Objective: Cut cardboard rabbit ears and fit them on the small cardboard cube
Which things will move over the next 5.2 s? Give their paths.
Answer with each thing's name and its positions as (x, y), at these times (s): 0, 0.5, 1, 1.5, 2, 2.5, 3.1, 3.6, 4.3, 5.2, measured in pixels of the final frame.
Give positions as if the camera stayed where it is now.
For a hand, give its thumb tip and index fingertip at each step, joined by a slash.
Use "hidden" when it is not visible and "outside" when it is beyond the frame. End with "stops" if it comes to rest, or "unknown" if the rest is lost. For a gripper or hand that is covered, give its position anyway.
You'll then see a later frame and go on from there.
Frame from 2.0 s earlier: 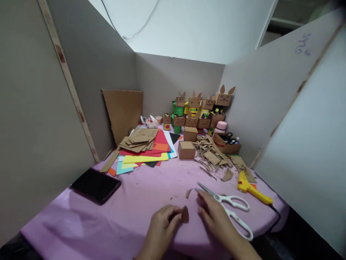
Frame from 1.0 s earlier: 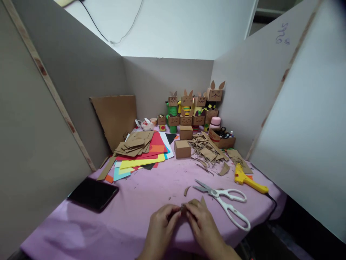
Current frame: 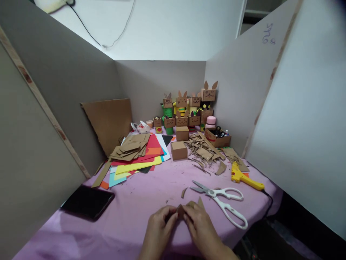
leaf-shaped cardboard rabbit ear: (180, 212) (183, 219) (202, 259) outside (186, 216) (185, 213) (189, 228) (198, 259) outside outside
leaf-shaped cardboard rabbit ear: (181, 212) (184, 219) (205, 259) outside (187, 216) (186, 213) (190, 228) (202, 258) outside outside
left hand: (179, 214)/(182, 217) (183, 221)/(181, 226) outside/(208, 249) outside (185, 218)/(189, 218) (185, 219)/(187, 222) (192, 227)/(188, 235) outside/(206, 242) outside/(206, 252) outside
right hand: (186, 214)/(178, 219) (187, 222)/(189, 237) outside (211, 252)/(195, 256) (190, 216)/(180, 214) (191, 217)/(180, 215) (196, 229)/(193, 237) outside outside outside

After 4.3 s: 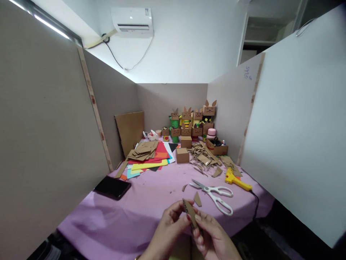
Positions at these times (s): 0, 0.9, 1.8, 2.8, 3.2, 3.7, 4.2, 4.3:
leaf-shaped cardboard rabbit ear: (189, 214) (189, 214) (178, 214) (178, 219) (182, 224) (187, 227) (189, 234) (187, 231)
leaf-shaped cardboard rabbit ear: (191, 214) (192, 214) (195, 212) (194, 219) (193, 220) (196, 227) (196, 224) (195, 223)
left hand: (193, 215)/(194, 205) (192, 215)/(193, 213) (179, 207)/(186, 205) (187, 216)/(193, 217) (180, 211)/(191, 205) (182, 215)/(192, 211) (188, 225)/(187, 228) (187, 222)/(184, 227)
right hand: (194, 215)/(191, 216) (195, 225)/(193, 225) (199, 217)/(199, 224) (194, 223)/(190, 235) (195, 224)/(192, 241) (189, 231)/(190, 244) (192, 227)/(188, 241) (193, 226)/(188, 239)

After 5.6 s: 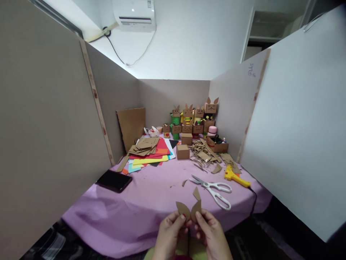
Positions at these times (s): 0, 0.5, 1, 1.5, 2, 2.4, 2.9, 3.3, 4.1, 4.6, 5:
leaf-shaped cardboard rabbit ear: (183, 211) (184, 212) (183, 212) (183, 212) (182, 184) (178, 162) (176, 145) stops
leaf-shaped cardboard rabbit ear: (196, 212) (195, 212) (194, 213) (193, 213) (189, 187) (188, 164) (187, 148) stops
left hand: (188, 214)/(188, 216) (189, 216)/(189, 217) (187, 214)/(187, 216) (188, 216)/(189, 215) (184, 186)/(184, 187) (178, 162)/(175, 157) (176, 146)/(174, 143) (178, 145)/(177, 141) (179, 149)/(178, 142) stops

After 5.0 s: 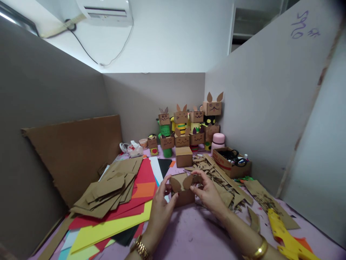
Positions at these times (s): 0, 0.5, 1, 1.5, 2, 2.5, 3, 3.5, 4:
leaf-shaped cardboard rabbit ear: (175, 184) (175, 185) (175, 184) (172, 184) (171, 209) (180, 226) (181, 227) (178, 228) (174, 225)
leaf-shaped cardboard rabbit ear: (188, 182) (188, 182) (188, 182) (190, 178) (185, 209) (189, 222) (190, 227) (188, 228) (190, 238)
left hand: (176, 193)/(170, 176) (176, 193)/(169, 177) (177, 193)/(169, 176) (173, 188)/(166, 177) (172, 214)/(164, 195) (180, 230)/(177, 209) (182, 230)/(182, 219) (177, 225)/(181, 221) (178, 226)/(178, 216)
right hand: (191, 188)/(190, 174) (191, 188)/(190, 174) (191, 188)/(190, 173) (193, 180)/(194, 171) (189, 212)/(187, 196) (191, 225)/(188, 208) (192, 229)/(188, 210) (190, 231)/(186, 212) (192, 231)/(187, 217)

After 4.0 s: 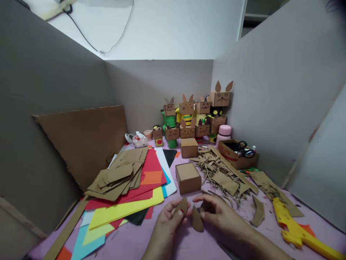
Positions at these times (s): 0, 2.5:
white-handled scissors: (231, 254) (212, 210)
left hand: (186, 209)/(185, 201) (176, 206)/(185, 203)
right hand: (199, 214)/(194, 201) (213, 247)/(200, 207)

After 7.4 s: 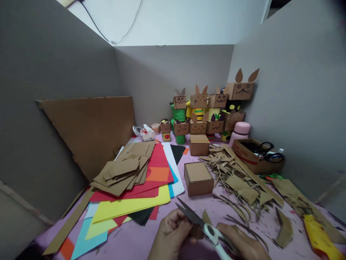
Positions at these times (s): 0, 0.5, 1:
left hand: (193, 218)/(195, 225) (198, 221)/(198, 230) (199, 222)/(199, 221)

